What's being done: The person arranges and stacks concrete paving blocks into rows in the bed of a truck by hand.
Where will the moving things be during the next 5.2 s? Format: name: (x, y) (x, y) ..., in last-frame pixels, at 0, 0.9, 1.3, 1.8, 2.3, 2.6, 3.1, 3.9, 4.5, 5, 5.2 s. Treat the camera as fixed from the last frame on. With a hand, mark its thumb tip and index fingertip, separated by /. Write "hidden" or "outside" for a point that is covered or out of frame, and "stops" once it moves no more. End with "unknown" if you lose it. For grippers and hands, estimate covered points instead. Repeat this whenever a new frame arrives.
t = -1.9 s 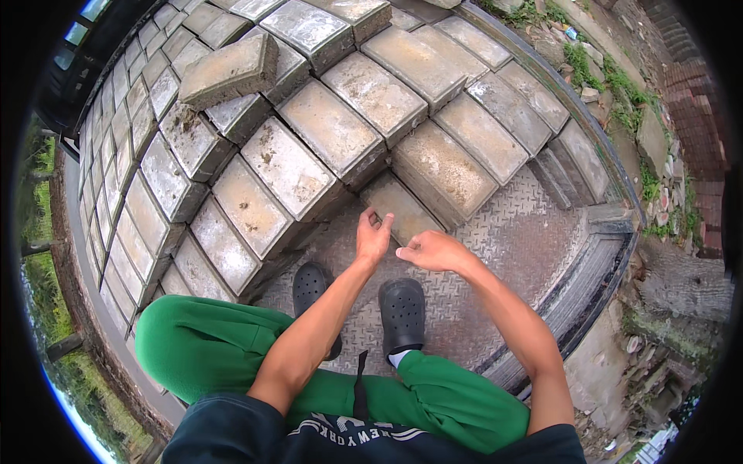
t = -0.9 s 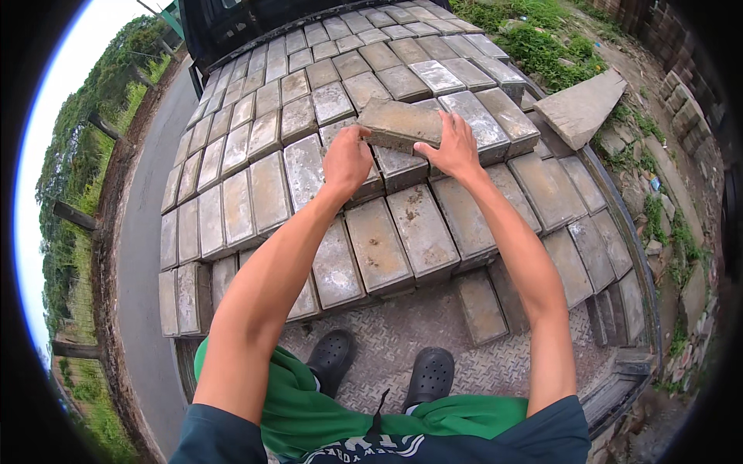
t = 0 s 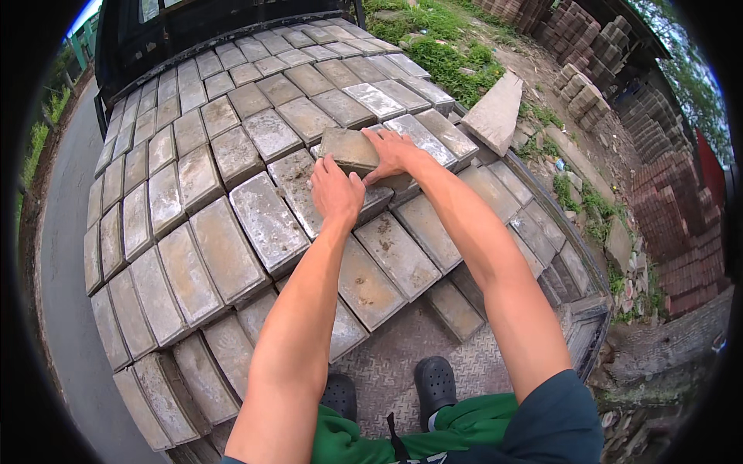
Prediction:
tan concrete paving block: (352, 151) (371, 167) (396, 209) (417, 246) (416, 250) (401, 247) (430, 282) (458, 343) (460, 317) stops
left hand: (348, 176)/(326, 156) (357, 173)/(336, 154) (367, 174)/(353, 164) (409, 207)/(400, 197) (406, 215)/(378, 213) (394, 210)/(365, 206) (406, 276)/(374, 272) (458, 336)/(441, 340) (457, 315)/(428, 319) (459, 319)/(438, 318) (459, 327)/(440, 319)
right hand: (366, 185)/(366, 130) (368, 207)/(397, 156) (392, 250)/(427, 201) (418, 288)/(448, 238) (414, 299)/(446, 242) (410, 292)/(429, 242) (437, 327)/(452, 279) (463, 379)/(476, 345) (466, 350)/(497, 325) (455, 362)/(480, 347) (453, 362)/(480, 349)

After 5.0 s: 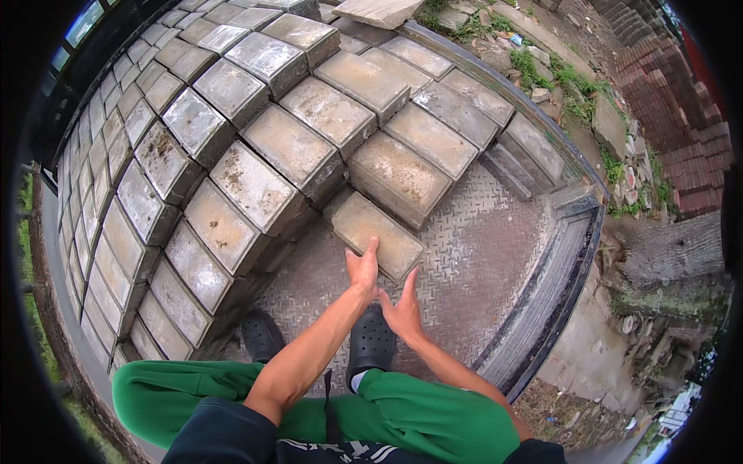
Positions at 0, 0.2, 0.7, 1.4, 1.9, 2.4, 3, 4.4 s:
tan concrete paving block: (377, 235) (377, 235) (371, 222) (365, 219) stops
left hand: (375, 237)/(359, 238) (375, 247)/(359, 239) (368, 235)/(350, 228) (353, 228)/(336, 222) (360, 226)/(344, 219) (358, 212)/(324, 218) (360, 215)/(319, 220) (355, 213)/(314, 217)
right hand: (379, 292)/(416, 267) (378, 292)/(416, 270) (373, 284)/(409, 257) (371, 289)/(398, 252) (370, 286)/(396, 251) (437, 247)/(435, 238) (546, 165)/(563, 179) (519, 182)/(545, 152)

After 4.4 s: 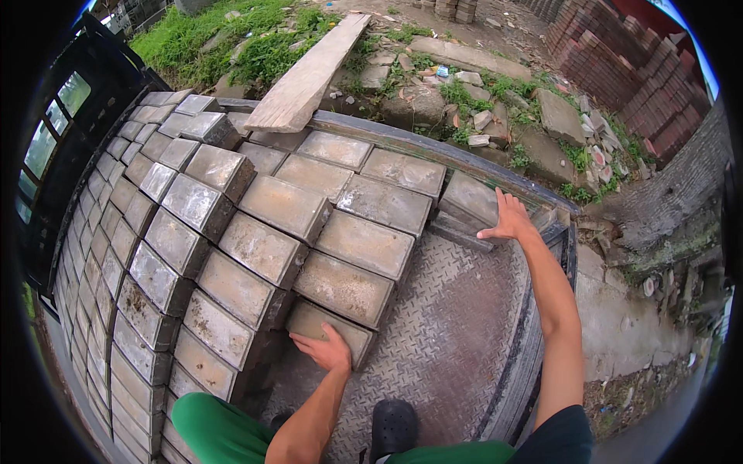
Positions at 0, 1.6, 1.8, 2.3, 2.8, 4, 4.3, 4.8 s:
gray concrete paving block: (474, 200) (453, 273) (438, 327) (440, 339) (435, 337) (379, 406) (354, 384) (343, 372)
left hand: (324, 323)/(290, 334) (326, 320)/(291, 332) (327, 315)/(290, 328) (298, 353)/(311, 352) (302, 362)/(330, 343) (386, 392)/(381, 385) (347, 371)/(346, 364) (336, 357)/(339, 355)
right hand: (480, 237)/(501, 191) (461, 297)/(469, 247) (444, 347)/(451, 300) (446, 363)/(460, 313) (444, 355)/(462, 308) (407, 421)/(428, 370) (414, 387)/(419, 373) (389, 383)/(394, 370)

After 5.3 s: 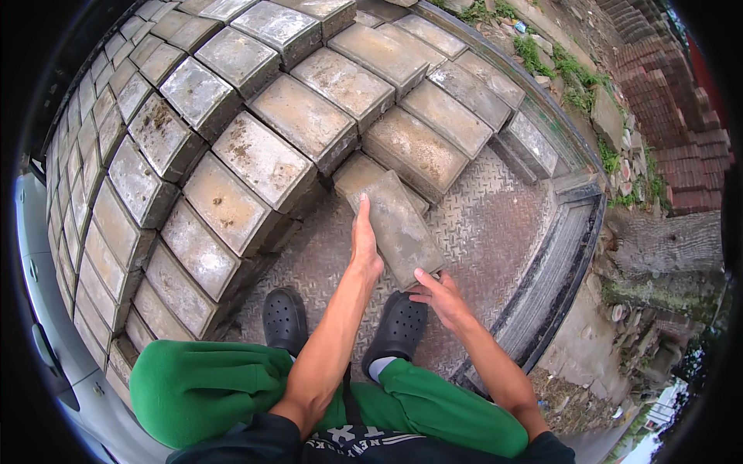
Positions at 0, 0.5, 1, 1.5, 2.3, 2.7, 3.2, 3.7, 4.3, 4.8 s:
gray concrete paving block: (397, 229) (398, 228) (393, 212) (389, 214) (393, 195) (394, 199) (383, 191) (379, 187) (390, 185) (390, 185)
left hand: (364, 197)/(389, 199) (358, 195)/(383, 199) (357, 178)/(383, 186) (367, 177)/(338, 193) (361, 167)/(339, 196) (352, 176)/(350, 191) (343, 171)/(368, 175) (335, 168)/(359, 171) (237, 224)/(211, 219) (239, 221)/(213, 217)
right hand: (417, 273)/(424, 264) (385, 286)/(411, 244) (387, 270)/(409, 228) (392, 269)/(418, 232) (406, 245)/(438, 195) (453, 204)/(470, 188) (435, 197)/(458, 180) (411, 188)/(446, 169) (255, 192)/(259, 180) (254, 189)/(259, 173)

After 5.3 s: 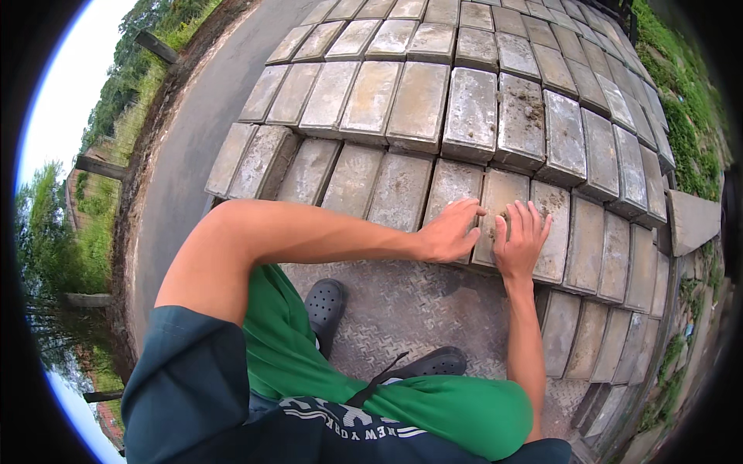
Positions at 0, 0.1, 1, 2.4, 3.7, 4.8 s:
left hand: (476, 229)/(482, 209) (438, 206)/(443, 188) (268, 189)/(237, 166) (200, 188)/(200, 171) (231, 157)/(236, 144) (439, 137)/(420, 159)
right hand: (500, 219)/(512, 208) (499, 213)/(510, 203) (387, 185)/(405, 176) (238, 213)/(236, 186) (292, 198)/(301, 188) (532, 335)/(551, 332)

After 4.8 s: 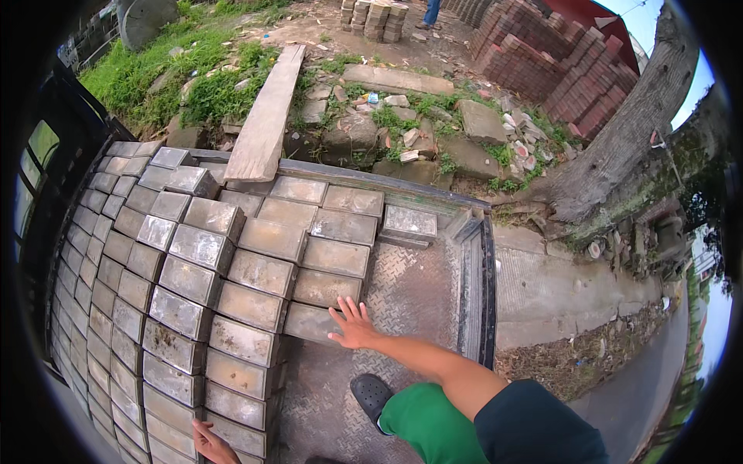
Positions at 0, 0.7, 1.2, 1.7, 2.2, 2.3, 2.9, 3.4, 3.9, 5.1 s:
white-speckled concrete paving block: (410, 222) (410, 222) (410, 222) (410, 222) (410, 222) (410, 222) (411, 221) (407, 212) (421, 256) (315, 361)
left hand: (195, 419)/(209, 426) (393, 330)/(396, 325) (392, 182)/(398, 213) (303, 156)/(333, 198) outside outside (330, 291)/(326, 306) outside outside (404, 447)/(404, 444)
right hand: (330, 333)/(333, 310) (435, 309)/(374, 336) (453, 146)/(411, 188) (476, 272)/(481, 277) (442, 258)/(448, 268) (434, 249)/(439, 260) (431, 227)/(433, 244) (421, 230)/(419, 239) (434, 258)/(446, 262) (341, 359)/(349, 353)

